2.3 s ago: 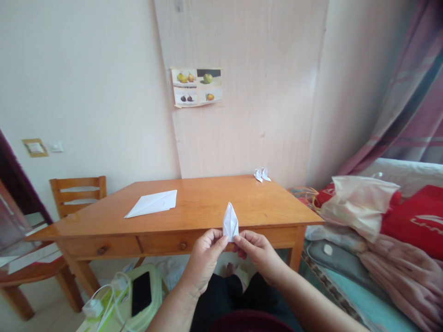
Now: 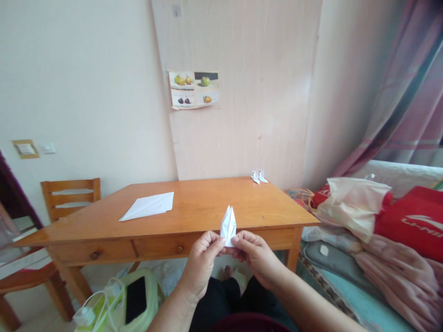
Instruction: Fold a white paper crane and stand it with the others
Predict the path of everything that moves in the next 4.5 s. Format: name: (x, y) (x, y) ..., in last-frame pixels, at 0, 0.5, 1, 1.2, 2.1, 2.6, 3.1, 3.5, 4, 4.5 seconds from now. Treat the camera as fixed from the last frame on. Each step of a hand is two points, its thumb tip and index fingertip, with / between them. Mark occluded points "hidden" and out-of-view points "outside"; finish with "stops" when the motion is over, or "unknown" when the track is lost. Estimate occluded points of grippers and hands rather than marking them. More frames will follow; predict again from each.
white paper crane: (228, 228) (228, 228) (227, 227) (229, 225) (231, 231) (230, 228) (225, 227) (232, 233) (235, 235) (238, 243)
left hand: (224, 239)/(223, 247) (226, 239)/(225, 247) (225, 238)/(224, 246) (226, 237)/(226, 241) (233, 243)/(235, 237) (232, 243)/(236, 237) (226, 239)/(230, 241) (231, 245)/(233, 252) (234, 246)/(234, 257) (237, 248)/(235, 262)
right hand: (235, 239)/(235, 250) (235, 239)/(235, 249) (232, 242)/(233, 252) (232, 239)/(235, 250) (231, 249)/(230, 244) (233, 249)/(232, 249) (235, 240)/(237, 245) (234, 237)/(235, 248) (236, 237)/(237, 248) (241, 228)/(242, 243)

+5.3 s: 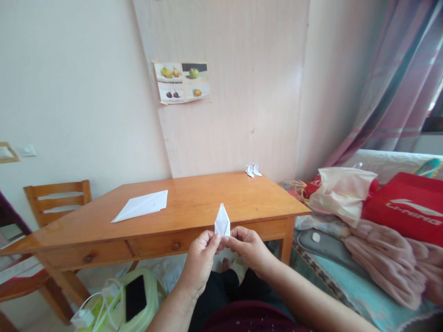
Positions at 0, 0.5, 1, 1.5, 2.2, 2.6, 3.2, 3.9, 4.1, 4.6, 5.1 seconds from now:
white paper crane: (222, 222) (222, 223) (227, 221) (225, 229) (225, 232) (225, 231) (221, 226) (226, 194) (225, 192) (227, 198) (227, 198)
left hand: (223, 235)/(224, 244) (222, 238)/(224, 244) (221, 236)/(226, 234) (218, 236)/(219, 234) (223, 239)/(223, 239) (222, 240)/(224, 240) (212, 225)/(212, 226) (218, 193)/(217, 193) (221, 192)/(221, 191) (227, 198)/(225, 198) (225, 199)/(226, 199)
right hand: (223, 238)/(227, 245) (224, 240)/(225, 244) (230, 235)/(232, 244) (231, 240)/(231, 246) (231, 242)/(229, 246) (231, 240)/(229, 248) (227, 237)/(228, 245) (231, 200)/(231, 205) (232, 198)/(231, 203) (235, 199)/(232, 201) (238, 192)/(237, 192)

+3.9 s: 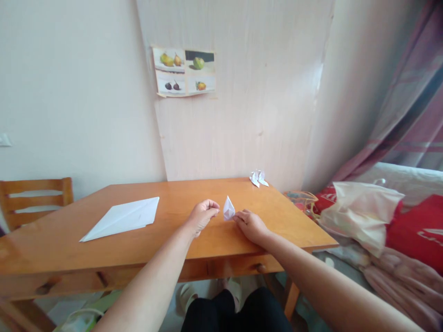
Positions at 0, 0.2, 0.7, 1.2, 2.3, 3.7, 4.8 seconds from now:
white paper crane: (229, 210) (228, 207) (229, 214) (230, 215) (233, 219) stops
left hand: (220, 212)/(219, 210) (224, 209)/(223, 207) (230, 216)/(228, 214) (227, 215)/(228, 216) (226, 219)/(228, 217) (228, 211)/(224, 218) (227, 212)/(225, 218)
right hand: (236, 219)/(234, 224) (236, 215)/(235, 220) (240, 216)/(235, 218) (243, 208)/(242, 207) (235, 212)/(235, 213) (238, 212)/(241, 215) (238, 211)/(240, 215)

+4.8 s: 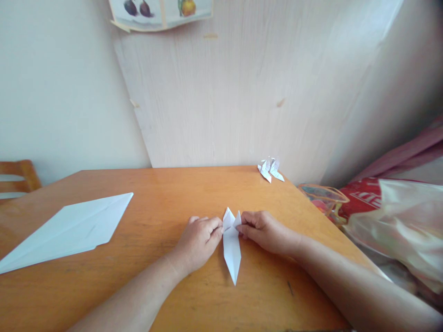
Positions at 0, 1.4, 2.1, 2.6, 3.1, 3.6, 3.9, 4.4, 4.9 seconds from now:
white paper crane: (231, 242) (233, 228) (228, 239) (227, 242) (223, 246) (222, 251) stops
left hand: (223, 229)/(219, 238) (232, 241)/(227, 238) (226, 230)/(226, 220) (227, 229)/(228, 231) (230, 226)/(227, 231) (233, 232)/(229, 237) (235, 235)/(229, 239) (237, 239)/(231, 241) (237, 238)/(233, 241)
right hand: (240, 229)/(243, 235) (242, 224)/(249, 229) (236, 231)/(241, 234) (235, 232)/(241, 236) (232, 230)/(233, 231) (234, 227)/(231, 228) (237, 228)/(233, 230) (239, 229)/(234, 232) (237, 227)/(235, 224)

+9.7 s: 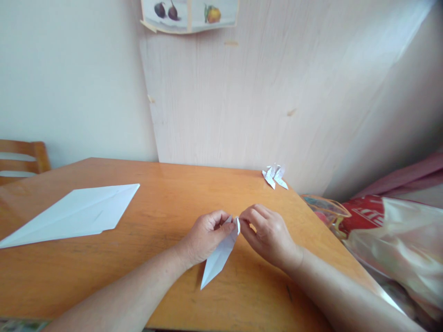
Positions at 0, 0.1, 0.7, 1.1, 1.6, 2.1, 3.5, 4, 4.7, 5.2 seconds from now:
white paper crane: (221, 251) (221, 251) (221, 251) (221, 251) (219, 249) (219, 252) (225, 259) (225, 257) (230, 255) (229, 255)

